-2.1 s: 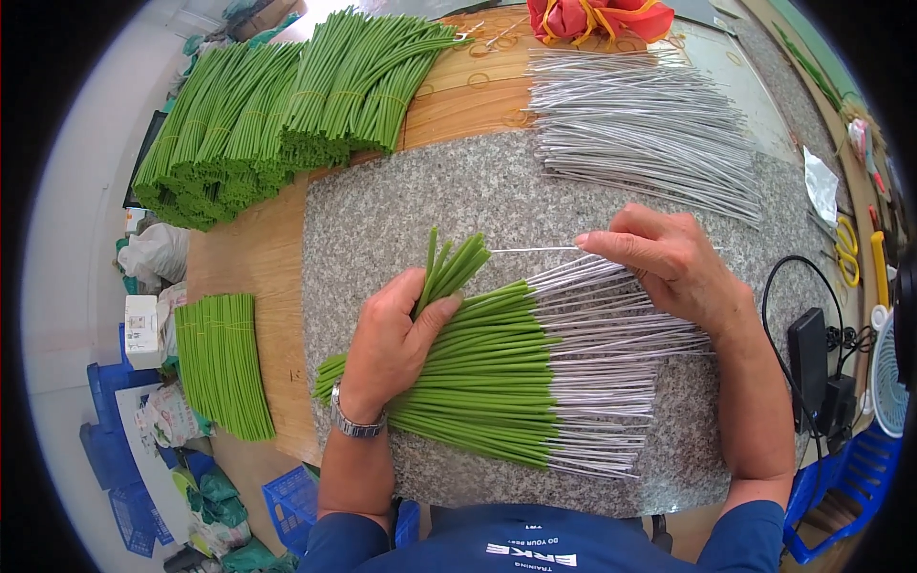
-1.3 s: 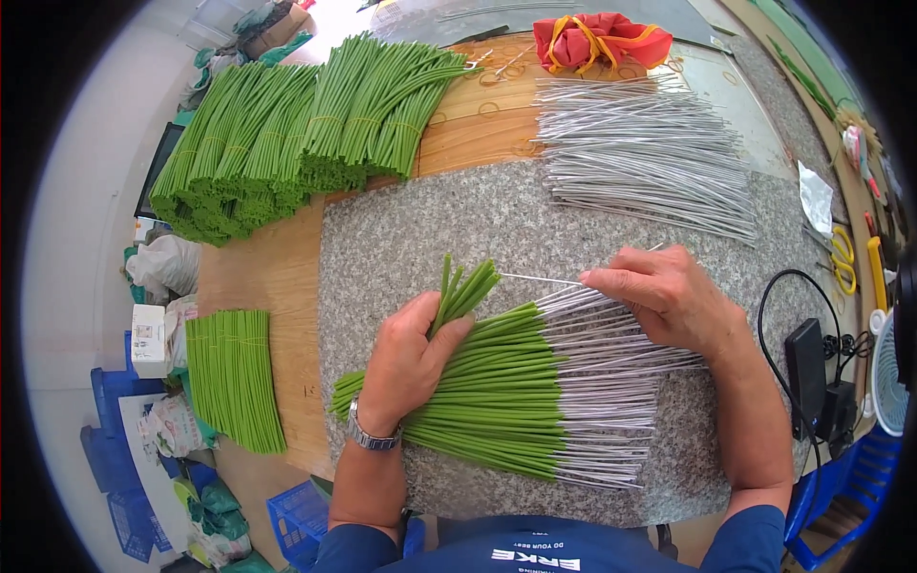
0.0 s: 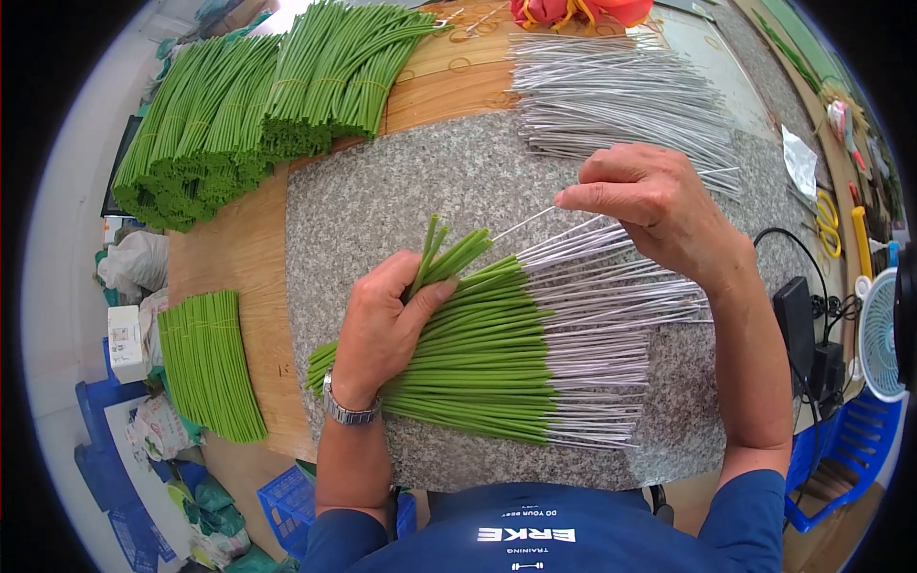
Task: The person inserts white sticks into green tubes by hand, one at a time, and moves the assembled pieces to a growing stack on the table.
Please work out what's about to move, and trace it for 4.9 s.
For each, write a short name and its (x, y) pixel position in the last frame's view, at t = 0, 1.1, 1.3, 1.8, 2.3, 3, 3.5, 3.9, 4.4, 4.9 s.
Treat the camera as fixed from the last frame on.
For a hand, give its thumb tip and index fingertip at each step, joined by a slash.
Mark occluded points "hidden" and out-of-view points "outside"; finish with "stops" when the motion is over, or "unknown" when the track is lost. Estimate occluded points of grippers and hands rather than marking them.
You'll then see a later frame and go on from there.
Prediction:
white stick: (587, 198) (587, 230) (581, 232) (547, 237) (553, 241) hidden hidden hidden hidden hidden
white stick: hidden hidden hidden hidden (635, 167) (600, 224) (602, 229) (614, 223) hidden hidden
right hand: (599, 200)/(565, 199) (565, 254)/(543, 250) (560, 252)/(536, 247) (520, 283)/(511, 269) (612, 172)/(617, 166) (588, 222)/(575, 215) (579, 238)/(569, 230) (568, 254)/(568, 248) (577, 201)/(586, 187) (606, 173)/(606, 171)

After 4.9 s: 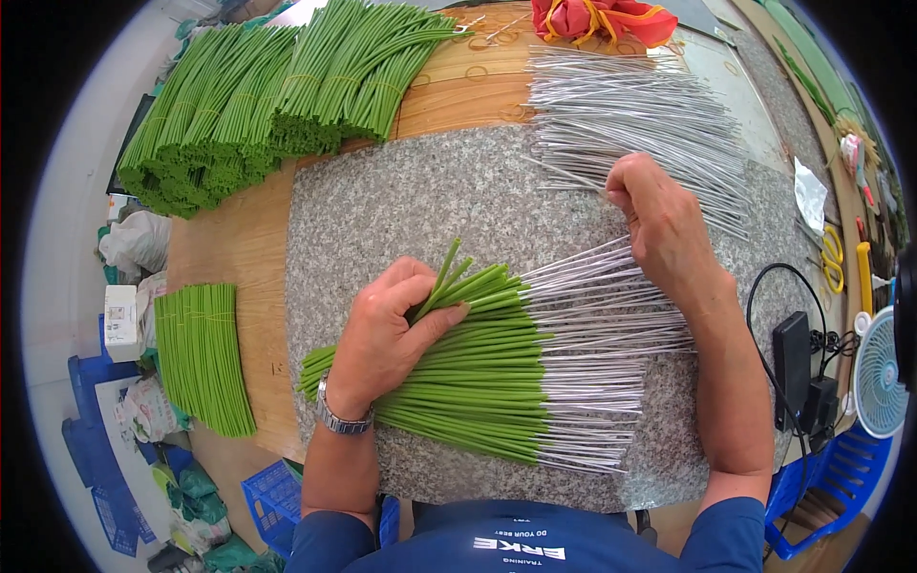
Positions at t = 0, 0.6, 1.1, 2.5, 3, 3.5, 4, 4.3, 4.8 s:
white stick: (630, 198) (619, 232) (619, 244) (632, 253) hidden hidden hidden hidden hidden
white stick: hidden hidden hidden hidden hidden (646, 208) (611, 243) (611, 247) (620, 249)
right hand: (618, 196)/(618, 193) (610, 242)/(584, 226) (603, 253)/(588, 246) (578, 281)/(570, 265) (575, 251)/(572, 232) (630, 202)/(635, 203) (600, 256)/(583, 239) (598, 257)/(584, 242) (600, 263)/(585, 250)

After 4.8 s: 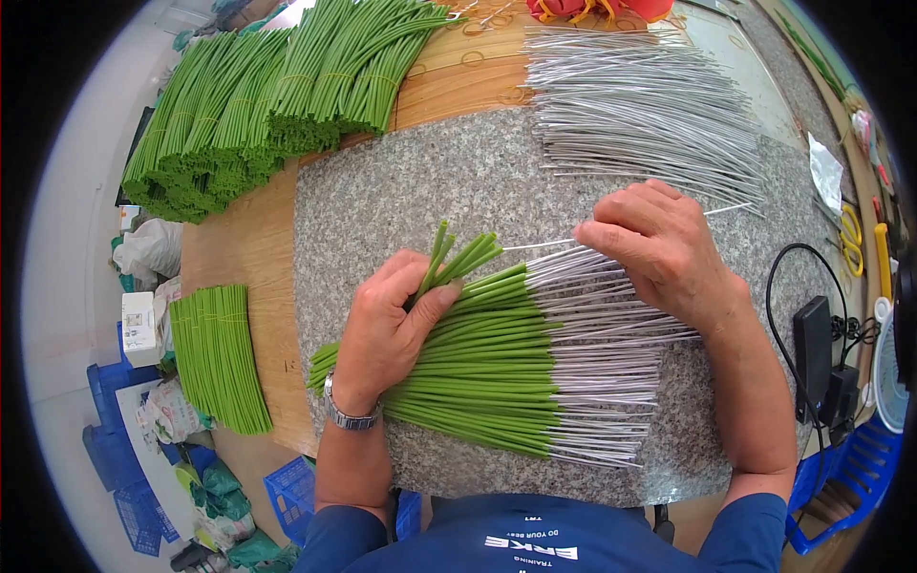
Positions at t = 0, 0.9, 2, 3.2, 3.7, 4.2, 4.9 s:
white stick: hidden (649, 183) (622, 241) hidden hidden hidden hidden
white stick: hidden hidden hidden (626, 218) (616, 227) (641, 216) (593, 247)
right hand: (608, 248)/(590, 234) (618, 179)/(622, 176) (584, 259)/(579, 249) (603, 208)/(602, 207) (590, 231)/(572, 221) (594, 243)/(583, 227) (550, 282)/(534, 254)

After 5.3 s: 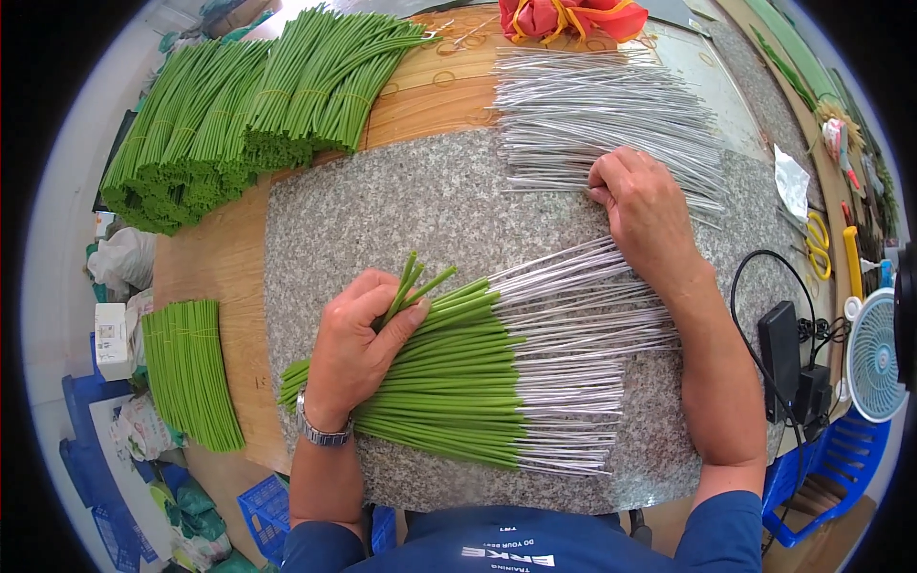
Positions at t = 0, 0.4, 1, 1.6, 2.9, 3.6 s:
white stick: (613, 193) (595, 201) (574, 242) (593, 242) hidden hidden
white stick: hidden hidden hidden hidden (612, 203) (562, 234)
left hand: (422, 311)/(412, 304) (423, 310)/(414, 304) (425, 309)/(415, 305) (424, 312)/(420, 301) (434, 316)/(432, 305) (425, 306)/(427, 298)
right hand: (597, 189)/(600, 186) (590, 202)/(584, 197) (570, 250)/(549, 238) (568, 261)/(549, 250) (595, 200)/(594, 200) (563, 243)/(548, 234)

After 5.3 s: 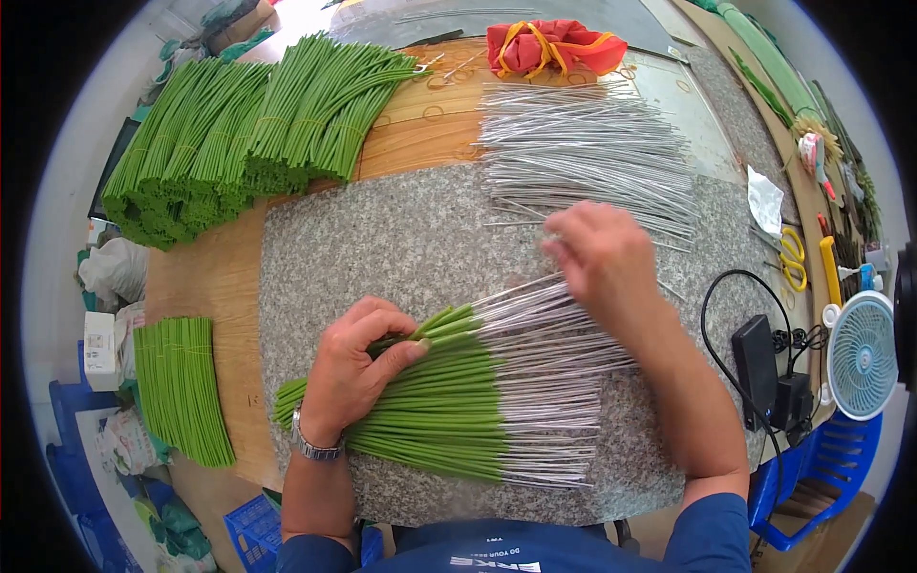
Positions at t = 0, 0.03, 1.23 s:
right hand: (540, 257)/(544, 244) (548, 250)/(554, 237) (548, 296)/(522, 283)

